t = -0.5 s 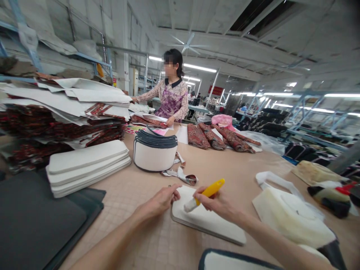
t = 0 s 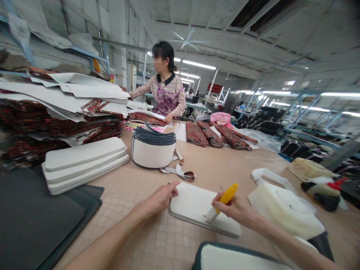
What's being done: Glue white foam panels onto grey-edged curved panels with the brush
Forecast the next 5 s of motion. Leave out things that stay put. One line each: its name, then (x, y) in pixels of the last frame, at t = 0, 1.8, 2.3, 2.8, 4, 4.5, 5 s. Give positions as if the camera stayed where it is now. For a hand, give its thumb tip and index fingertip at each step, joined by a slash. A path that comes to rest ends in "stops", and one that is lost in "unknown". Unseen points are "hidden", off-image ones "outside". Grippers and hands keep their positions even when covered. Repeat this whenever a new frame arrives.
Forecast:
yellow-handled glue brush: (223, 202) hidden hidden (271, 206) outside (290, 266) outside
grey-edged curved panel: (153, 154) (151, 156) (153, 156) (153, 156) outside outside outside
left hand: (174, 195)/(181, 187) (149, 137)/(152, 128) (148, 153)/(154, 148) (152, 153)/(152, 153) outside unknown

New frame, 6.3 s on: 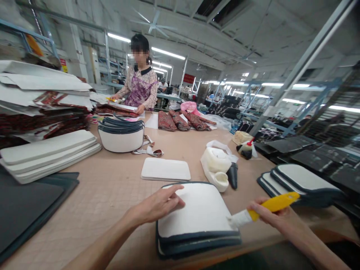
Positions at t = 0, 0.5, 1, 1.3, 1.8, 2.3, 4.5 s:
yellow-handled glue brush: (266, 208) (215, 160) (199, 154) (199, 156) (194, 157) (187, 154) hidden
white foam panel: (165, 169) (169, 171) (169, 171) (168, 171) (168, 171) (164, 160) (207, 206)
grey-edged curved panel: (194, 210) (192, 194) stops
left hand: (179, 202)/(187, 192) (148, 179)/(152, 166) (144, 180)/(150, 170) (142, 179)/(145, 174) (141, 174)/(143, 177) (144, 160)/(143, 161) (163, 207)/(168, 199)
right hand: (251, 205)/(254, 212) (204, 156)/(197, 151) (191, 152)/(187, 153) (191, 153)/(188, 155) (186, 155)/(183, 157) (184, 157)/(179, 151) unknown

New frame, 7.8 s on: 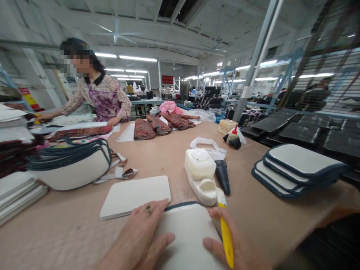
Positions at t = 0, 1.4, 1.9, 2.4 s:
yellow-handled glue brush: (226, 229) (233, 224) (230, 230) (228, 236)
white foam panel: (183, 240) (170, 258) outside outside
grey-edged curved panel: (183, 237) (166, 257) outside outside
left hand: (169, 239)/(173, 205) (166, 238)/(173, 199) (89, 260)/(117, 230) outside/(112, 261)
right hand: (208, 236)/(210, 217) (213, 230)/(219, 214) unknown

